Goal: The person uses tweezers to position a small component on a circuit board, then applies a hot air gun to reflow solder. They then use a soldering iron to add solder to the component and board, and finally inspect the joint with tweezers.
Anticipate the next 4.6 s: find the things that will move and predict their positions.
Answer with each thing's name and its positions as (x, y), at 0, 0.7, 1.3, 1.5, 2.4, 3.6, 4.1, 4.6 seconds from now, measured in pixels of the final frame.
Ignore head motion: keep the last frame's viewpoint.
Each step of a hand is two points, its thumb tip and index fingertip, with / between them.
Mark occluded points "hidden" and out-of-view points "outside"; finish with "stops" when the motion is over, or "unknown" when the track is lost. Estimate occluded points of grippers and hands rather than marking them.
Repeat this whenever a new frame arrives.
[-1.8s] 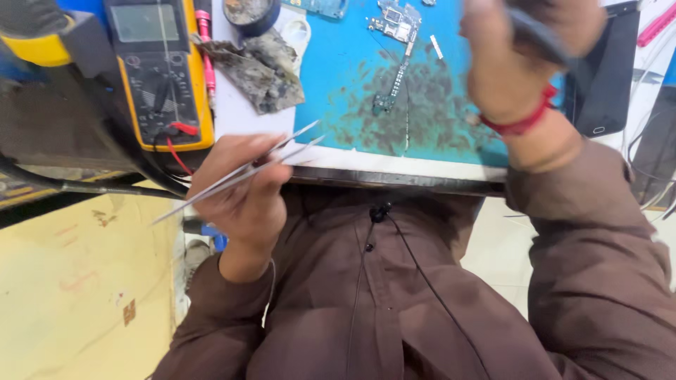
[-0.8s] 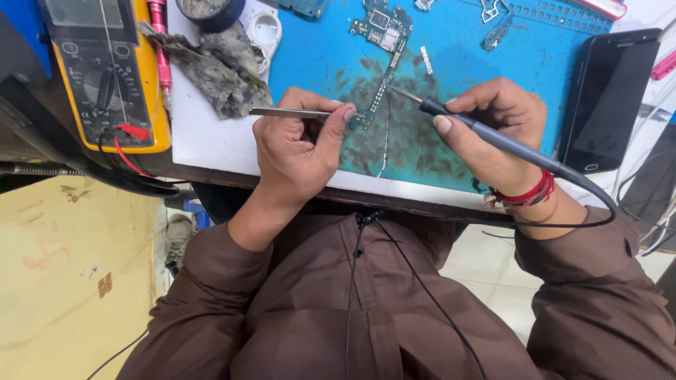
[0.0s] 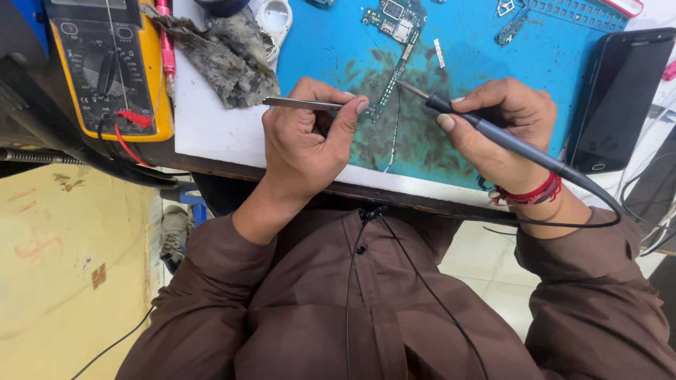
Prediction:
grey soldering iron: (484, 127) (480, 132) (479, 134) (480, 135) (476, 140) (481, 129) (481, 129) (477, 133)
right hand: (447, 118)/(464, 114) (444, 123)/(459, 117) (443, 126)/(455, 118) (440, 128)/(455, 118) (438, 137)/(451, 125) (443, 119)/(457, 115) (442, 119)/(456, 111) (440, 127)/(452, 118)

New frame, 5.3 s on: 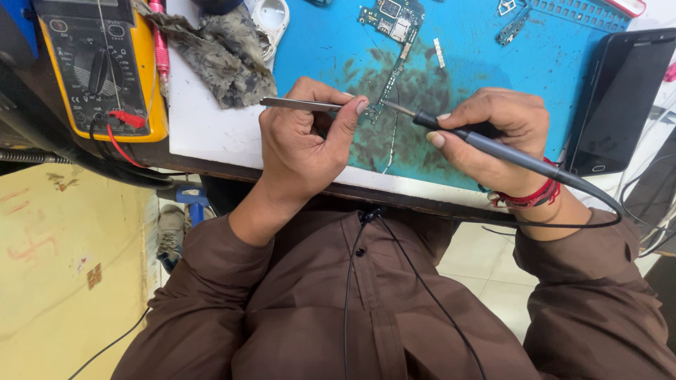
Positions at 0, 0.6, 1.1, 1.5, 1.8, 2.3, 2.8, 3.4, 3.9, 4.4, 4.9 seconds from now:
right hand: (436, 136)/(449, 124) (440, 132)/(454, 123) (439, 134)/(452, 123) (438, 135)/(452, 124) (440, 130)/(453, 118) (441, 127)/(455, 118) (443, 124)/(457, 118) (447, 123)/(460, 119) (444, 132)/(456, 124) stops

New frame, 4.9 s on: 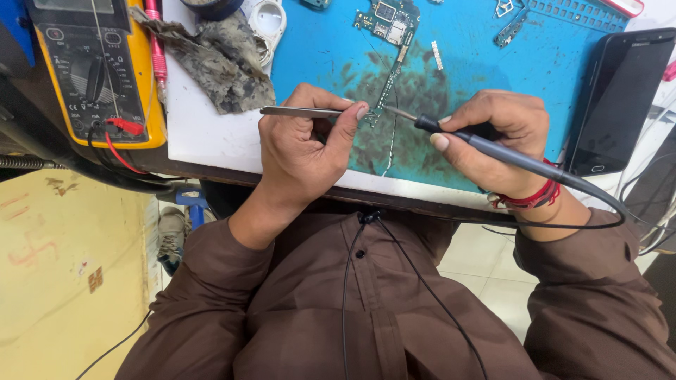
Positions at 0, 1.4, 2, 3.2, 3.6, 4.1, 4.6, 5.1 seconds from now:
metal tweezers: (315, 113) (316, 113) (316, 114) (317, 114) (315, 119) (323, 110) (365, 73) (355, 109)
grey soldering iron: (477, 142) (479, 134) (475, 144) (510, 117) (517, 106) (518, 121) (509, 139) (524, 143)
small white connector strip: (436, 55) (436, 55) (436, 55) (436, 55) (436, 55) (408, 78) (409, 88) (417, 86)
left hand: (361, 106)/(345, 110) (362, 107)/(348, 111) (363, 107)/(346, 111) (363, 108)/(346, 112) (363, 116)/(346, 111) (372, 109)/(361, 93) (404, 72)/(394, 61) (396, 108)/(390, 80)
right hand: (439, 138)/(451, 130) (442, 127)/(452, 117) (438, 140)/(448, 129) (483, 98)/(489, 84) (483, 74)/(491, 78) (474, 93)/(480, 97) (452, 115)/(465, 114) (486, 119)/(497, 112)

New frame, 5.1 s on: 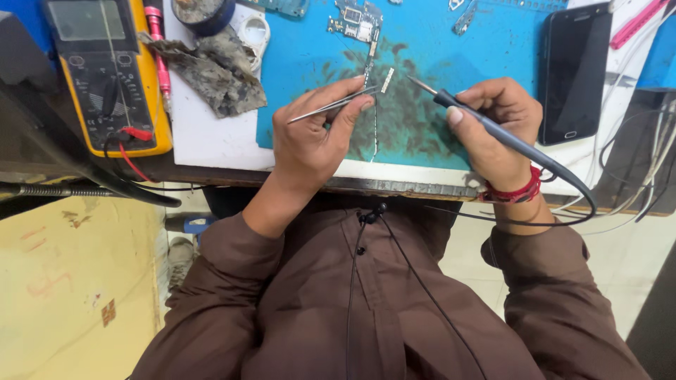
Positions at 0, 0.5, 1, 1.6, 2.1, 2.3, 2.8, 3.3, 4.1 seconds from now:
grey soldering iron: (489, 126) (471, 122) (470, 122) (468, 125) stops
right hand: (453, 108)/(462, 101) (437, 108)/(448, 105) (434, 108)/(447, 106) (432, 112)/(445, 111) (432, 114)/(443, 113) stops

